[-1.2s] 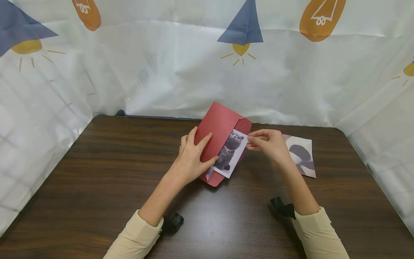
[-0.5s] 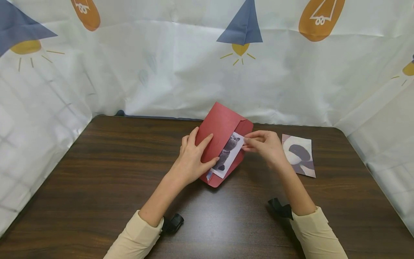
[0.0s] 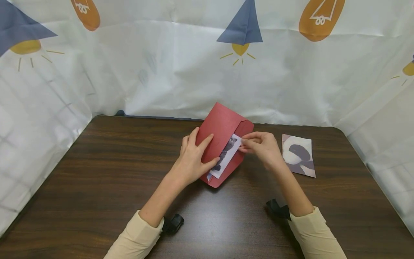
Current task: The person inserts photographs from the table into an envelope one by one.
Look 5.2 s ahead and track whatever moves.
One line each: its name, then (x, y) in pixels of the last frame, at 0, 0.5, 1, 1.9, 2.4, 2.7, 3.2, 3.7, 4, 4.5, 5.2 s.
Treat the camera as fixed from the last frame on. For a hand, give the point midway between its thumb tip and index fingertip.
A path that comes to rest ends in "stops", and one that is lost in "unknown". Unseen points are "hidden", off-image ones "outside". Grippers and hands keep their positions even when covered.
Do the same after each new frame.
right hand: (236, 141) (234, 141) (233, 141) (232, 141) (232, 140) (232, 140) (233, 139) (240, 135) (245, 132) (259, 127) (274, 125)

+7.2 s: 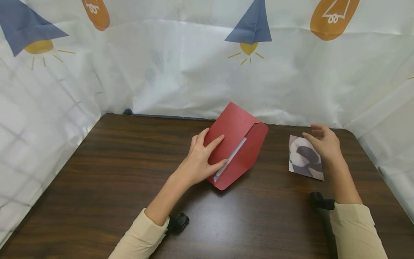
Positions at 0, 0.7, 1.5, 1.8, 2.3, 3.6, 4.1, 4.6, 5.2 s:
panda plush photograph: (305, 158) (305, 158) (305, 158) (305, 158) (305, 158) (302, 157) (301, 156) (297, 154) (294, 154)
right hand: (305, 128) (310, 132) (315, 136) (316, 138) (316, 142) (318, 139) (319, 139) (317, 137) (316, 137)

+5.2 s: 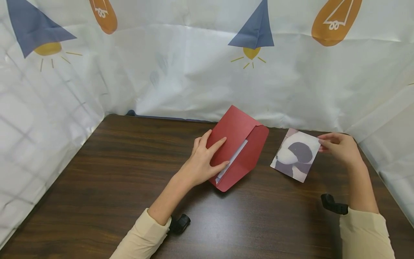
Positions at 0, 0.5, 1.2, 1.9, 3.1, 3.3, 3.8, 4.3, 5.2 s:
panda plush photograph: (296, 155) (294, 155) (290, 154) (283, 152) (274, 153) (271, 154) (264, 156) (257, 158) (251, 158)
right hand: (317, 140) (315, 140) (310, 140) (305, 137) (295, 136) (291, 137) (285, 138) (277, 139) (272, 139)

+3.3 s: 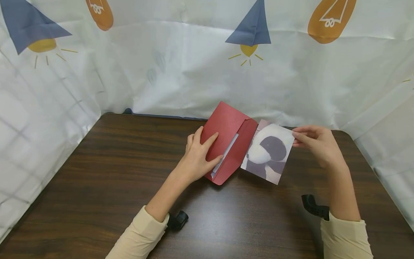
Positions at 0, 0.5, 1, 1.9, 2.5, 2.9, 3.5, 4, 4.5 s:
panda plush photograph: (268, 151) (261, 153) (255, 155) (249, 155) (246, 155) (243, 155) (240, 156) (239, 157) (237, 157)
right hand: (288, 134) (282, 135) (274, 136) (269, 136) (264, 137) (261, 137) (258, 137) (255, 138) (253, 139)

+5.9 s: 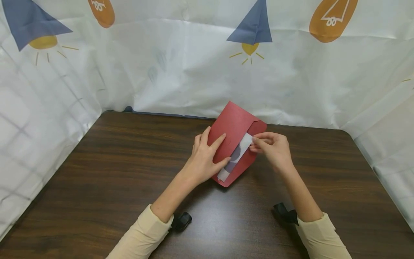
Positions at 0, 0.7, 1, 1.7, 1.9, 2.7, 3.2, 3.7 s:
red envelope: (234, 143) (236, 144) (237, 145) (239, 146) (239, 146) (238, 148) (236, 154) (231, 157)
panda plush photograph: (236, 156) (237, 157) (237, 157) (238, 157) (238, 157) (237, 159) (236, 164) (231, 165)
left hand: (221, 148) (223, 150) (224, 150) (225, 151) (226, 151) (225, 153) (224, 156) (220, 158)

